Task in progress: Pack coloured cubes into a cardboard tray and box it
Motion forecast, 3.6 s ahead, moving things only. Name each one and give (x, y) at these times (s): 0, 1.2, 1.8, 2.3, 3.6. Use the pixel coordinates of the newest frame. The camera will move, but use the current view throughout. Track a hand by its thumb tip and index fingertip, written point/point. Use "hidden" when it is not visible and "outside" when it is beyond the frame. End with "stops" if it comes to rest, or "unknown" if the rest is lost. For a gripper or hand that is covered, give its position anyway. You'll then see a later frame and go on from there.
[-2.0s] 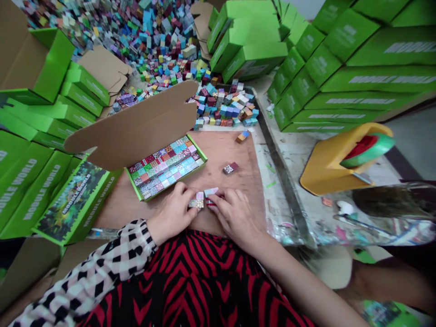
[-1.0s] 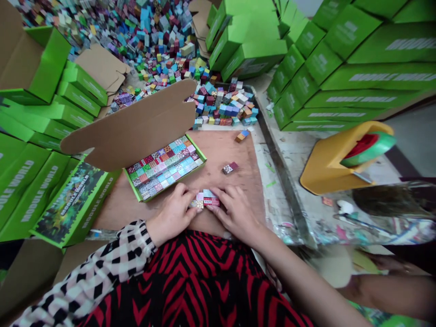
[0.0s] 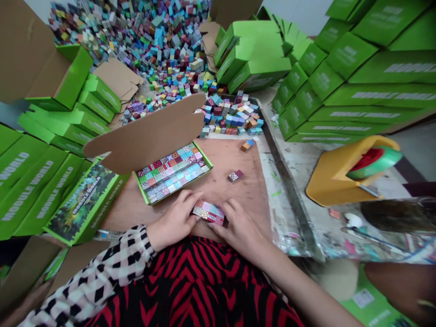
block of pink and pale blue cubes: (209, 213) (155, 191) (160, 189) stops
maroon and speckled cubes: (236, 175) (236, 175) (236, 175) (232, 182) (220, 196)
left hand: (195, 216)/(205, 194) (148, 196)/(140, 186) (150, 195)/(141, 183) stops
right hand: (213, 221)/(214, 212) (164, 185)/(158, 184) (167, 189)/(168, 189) (233, 180)/(229, 177) (226, 198)/(212, 196)

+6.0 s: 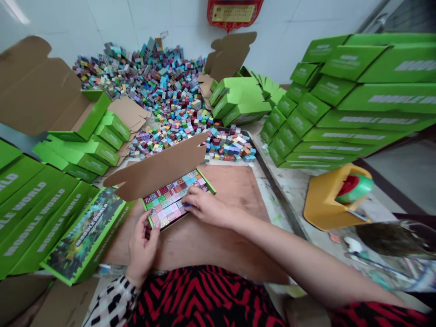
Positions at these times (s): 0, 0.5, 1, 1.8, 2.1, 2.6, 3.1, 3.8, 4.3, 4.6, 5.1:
block of blue cubes: hidden (235, 147) (233, 150) (219, 237) (218, 237) (217, 240) (224, 235) stops
single light blue cube: hidden hidden hidden (209, 241) (209, 241) (205, 241) (200, 237) (204, 239) stops
brown patterned cubes: hidden hidden hidden hidden hidden hidden hidden hidden (219, 136) (236, 134) (239, 207)
left hand: (158, 224)/(151, 210) (158, 224)/(151, 211) (157, 224)/(151, 211) (194, 260)/(204, 253) (209, 247)/(211, 237) (203, 245)/(208, 238) (198, 241)/(203, 234) (205, 245)/(209, 234) (206, 244)/(208, 233) (205, 243)/(207, 234) (205, 245)/(206, 237)
right hand: (186, 208)/(181, 207) (230, 155)/(234, 140) (228, 152)/(230, 146) (224, 254)/(219, 225) (217, 246)/(214, 228) (216, 245)/(214, 236) (222, 243)/(222, 225) (225, 143)/(218, 134) (217, 144)/(217, 140) (230, 137)/(233, 133) (233, 209)/(233, 200)

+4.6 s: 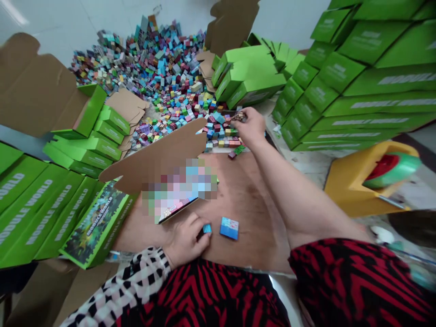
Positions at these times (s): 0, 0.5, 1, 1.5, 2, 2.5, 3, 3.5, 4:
block of blue cubes: (230, 228) (230, 228) (230, 228) (229, 229) (224, 224) (195, 190) (191, 192) stops
brown patterned cubes: (240, 116) (244, 195) (246, 212) (245, 233) (237, 225) (221, 201) (208, 180) (206, 181) hidden
left hand: (208, 233)/(210, 224) (208, 234)/(209, 227) (208, 237)/(210, 230) (209, 238)/(210, 225) (182, 236)/(190, 227) (179, 214)/(179, 197) stops
right hand: (233, 121)/(237, 115) (237, 198)/(238, 189) (246, 218)/(239, 205) (239, 248)/(234, 220) (227, 231)/(225, 217) (204, 182)/(200, 182) (211, 185)/(203, 169) (212, 183)/(198, 174) (205, 182)/(202, 184)

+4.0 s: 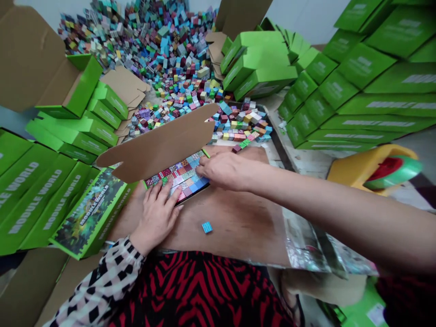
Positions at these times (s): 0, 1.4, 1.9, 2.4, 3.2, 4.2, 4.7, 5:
green cardboard box with lid: (178, 178) (178, 178) (178, 178) (178, 178) (190, 182) (209, 178) stops
left hand: (178, 204)/(182, 189) (175, 207)/(179, 191) (198, 200)/(198, 180) (195, 197)/(200, 182) (166, 202)/(147, 182) (172, 172)/(166, 161) (166, 163)/(153, 148) (166, 156)/(162, 160)
right hand: (210, 174)/(206, 176) (211, 179)/(205, 180) (208, 181)/(200, 169) (209, 193)/(205, 171) (227, 189)/(228, 173) (244, 168)/(240, 160) (255, 155)/(263, 138) (255, 151)/(251, 145)

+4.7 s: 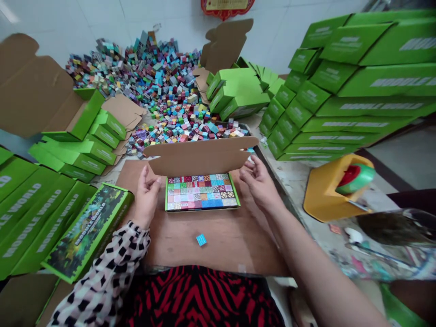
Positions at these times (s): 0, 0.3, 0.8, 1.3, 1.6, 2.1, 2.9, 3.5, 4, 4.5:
green cardboard box with lid: (201, 191) (202, 191) (202, 191) (201, 192) (202, 193) (205, 193) (203, 198) (203, 186) (203, 183) (207, 184)
left hand: (161, 179)/(149, 166) (160, 173)/(157, 176) (167, 187)/(168, 189) (166, 191)/(165, 192) (167, 191)/(163, 180) (177, 222)/(167, 176) (168, 215)/(174, 200) (159, 170)/(171, 165) unknown
right hand: (239, 169)/(244, 154) (239, 166)/(236, 160) (235, 181)/(238, 189) (237, 185)/(236, 192) (236, 188)/(230, 186) (225, 209)/(231, 174) (236, 209)/(230, 190) (234, 171)/(235, 169) (240, 169)/(245, 159) (255, 176)/(246, 165)

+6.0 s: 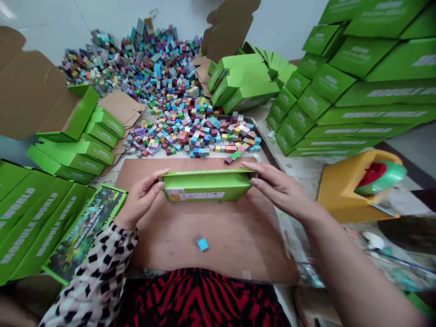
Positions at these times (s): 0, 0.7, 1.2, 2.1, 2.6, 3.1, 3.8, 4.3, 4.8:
strip of clear tape: hidden hidden hidden hidden hidden (398, 212) (358, 230) (202, 196) (200, 196)
left hand: (164, 184)/(169, 170) (169, 194)/(170, 179) (167, 194)/(171, 186) (194, 192)/(199, 175) (197, 191)/(205, 179) (198, 190)/(207, 181) (196, 192)/(207, 183) (190, 195)/(200, 190) (191, 200)/(196, 196)
right hand: (252, 182)/(239, 165) (244, 190)/(241, 171) (246, 191)/(240, 179) (204, 199)/(206, 166) unknown

